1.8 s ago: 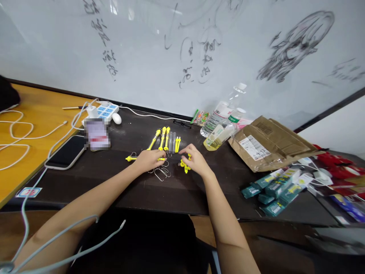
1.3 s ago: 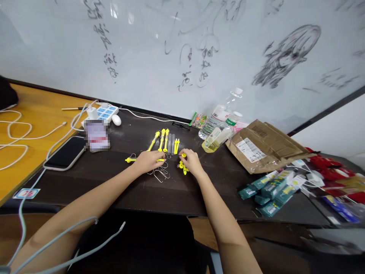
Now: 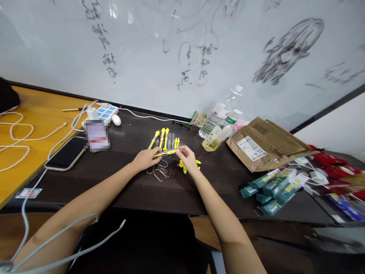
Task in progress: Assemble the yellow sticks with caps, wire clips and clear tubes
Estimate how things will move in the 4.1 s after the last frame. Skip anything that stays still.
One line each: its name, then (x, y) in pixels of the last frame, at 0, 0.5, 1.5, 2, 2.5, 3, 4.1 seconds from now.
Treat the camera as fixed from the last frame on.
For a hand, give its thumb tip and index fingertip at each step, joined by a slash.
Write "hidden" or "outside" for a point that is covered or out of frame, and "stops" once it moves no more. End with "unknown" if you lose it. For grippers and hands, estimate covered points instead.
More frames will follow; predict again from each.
yellow stick: (162, 154) (164, 152) (168, 155) (167, 155) (166, 155) (156, 148) (156, 151)
clear plastic tube: (170, 151) (176, 148) (184, 150) (189, 146) (190, 145) (184, 144) (171, 144)
left hand: (196, 153)/(196, 149) (197, 152)/(196, 149) (196, 155)/(198, 155) (199, 154)/(201, 153) (201, 152)/(201, 152) (195, 142)/(194, 145) (196, 144)/(195, 146)
right hand: (211, 146)/(212, 145) (224, 139)/(223, 141) (211, 145)/(208, 146) (217, 143)/(215, 144) (232, 136)/(230, 138) (218, 142)/(220, 135) (210, 134)/(210, 135)

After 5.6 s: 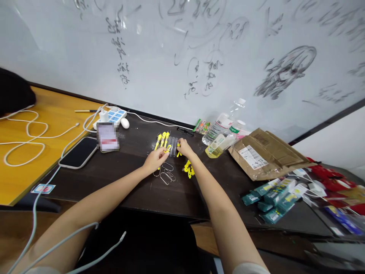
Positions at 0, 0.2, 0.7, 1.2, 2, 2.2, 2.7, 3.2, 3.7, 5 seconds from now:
yellow tapered clip cap: hidden hidden (173, 151) (179, 152) (181, 152) (180, 154) (178, 155) stops
yellow stick: (178, 153) (178, 153) (183, 146) stops
yellow stick: (180, 154) (182, 152) (190, 148) stops
right hand: (214, 143)/(213, 138) (213, 143)/(212, 139) (210, 150)/(207, 143) (210, 150)/(210, 149) (211, 151)/(213, 147) (211, 151)/(210, 150) (210, 152)/(212, 155) (211, 154)/(214, 156) (207, 153)/(208, 156) (206, 153)/(207, 155)

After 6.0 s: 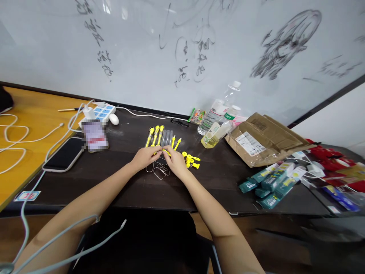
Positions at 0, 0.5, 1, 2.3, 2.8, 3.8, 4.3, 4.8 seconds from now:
yellow stick: (156, 153) (152, 150) (150, 152) (166, 148) (159, 151) (164, 154) (162, 159) (162, 156)
yellow tapered clip cap: (168, 153) (174, 155) (173, 166) stops
yellow end cap: hidden hidden (144, 164) (171, 141) hidden hidden hidden hidden
left hand: (196, 149)/(198, 149) (194, 143)/(195, 144) (190, 141)/(193, 138) (200, 151)/(197, 143) (197, 144)/(198, 142) (199, 151)/(200, 149) (199, 155)/(202, 146) (199, 153)/(203, 146)
right hand: (199, 147)/(196, 146) (206, 147)/(206, 149) (206, 149)/(206, 152) (208, 138)/(206, 143) (198, 146)/(198, 151) (202, 143)/(202, 147) (202, 143)/(201, 145) (201, 146)/(201, 144)

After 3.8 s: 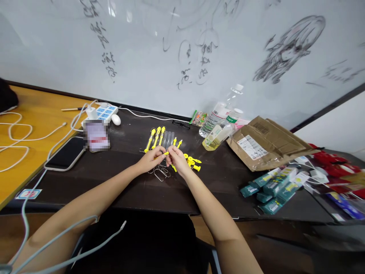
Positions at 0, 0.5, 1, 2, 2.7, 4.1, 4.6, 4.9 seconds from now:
yellow stick: (165, 154) (163, 159) (163, 156) (160, 153) (162, 157) (154, 147) (153, 151) (154, 151)
left hand: (200, 151)/(201, 150) (200, 156)/(203, 147) (200, 153)/(204, 146) (197, 149)/(199, 138) (199, 152)/(201, 144) (191, 142)/(192, 141) (193, 139)/(194, 141) (192, 137)/(192, 139)
right hand: (203, 143)/(203, 148) (203, 144)/(203, 146) (203, 147)/(202, 145) (200, 148)/(202, 154) (201, 154)/(204, 158) (212, 151)/(215, 154) (205, 156)/(211, 159) (192, 156)/(193, 159)

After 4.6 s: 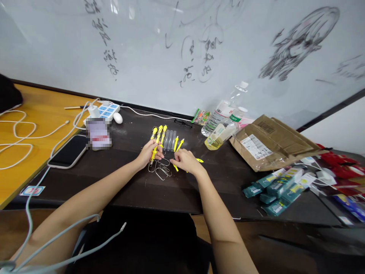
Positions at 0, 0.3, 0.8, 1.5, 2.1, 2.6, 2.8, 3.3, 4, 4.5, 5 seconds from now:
yellow stick: (155, 149) (156, 149) (159, 145) (161, 144) (168, 145) (168, 145) (176, 140) (184, 141) (187, 147) (181, 143) (181, 143)
yellow end cap: (152, 159) (155, 158) (157, 137) (154, 138) (159, 143) (160, 142) (158, 139) (165, 147) (167, 154) (169, 155) (167, 152)
left hand: (195, 138)/(196, 139) (194, 136)/(194, 137) (196, 137)/(196, 138) (204, 149)/(204, 144) (200, 142)/(198, 137) (198, 140)/(195, 137) (195, 136)/(194, 136) (201, 142)/(202, 144) (204, 150)/(204, 148) (204, 151)/(205, 148) (199, 149)/(201, 148)
right hand: (207, 155)/(213, 158) (194, 155)/(195, 158) (195, 153)/(199, 156) (203, 146)/(205, 151) (212, 140)/(216, 145) (212, 140)/(216, 144) (222, 136)/(226, 140) (224, 135)/(228, 135) (226, 138)/(230, 133) (222, 139)/(220, 135) (206, 151)/(202, 148)

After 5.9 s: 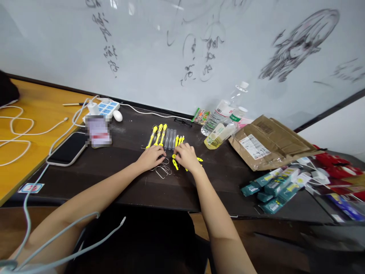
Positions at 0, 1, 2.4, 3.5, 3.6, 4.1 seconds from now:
yellow stick with caps and clear tube: (152, 137) (152, 137) (150, 138) (174, 144) (173, 146) (166, 151)
left hand: (200, 153)/(201, 153) (201, 160)/(198, 161) (185, 141)/(184, 135) (193, 143)/(198, 140) (195, 144)/(197, 140) (201, 151)/(204, 140)
right hand: (212, 150)/(210, 150) (210, 162)/(208, 157) (202, 154)/(201, 154) (218, 135)/(218, 135) (214, 137)/(216, 137) (203, 143)/(207, 144)

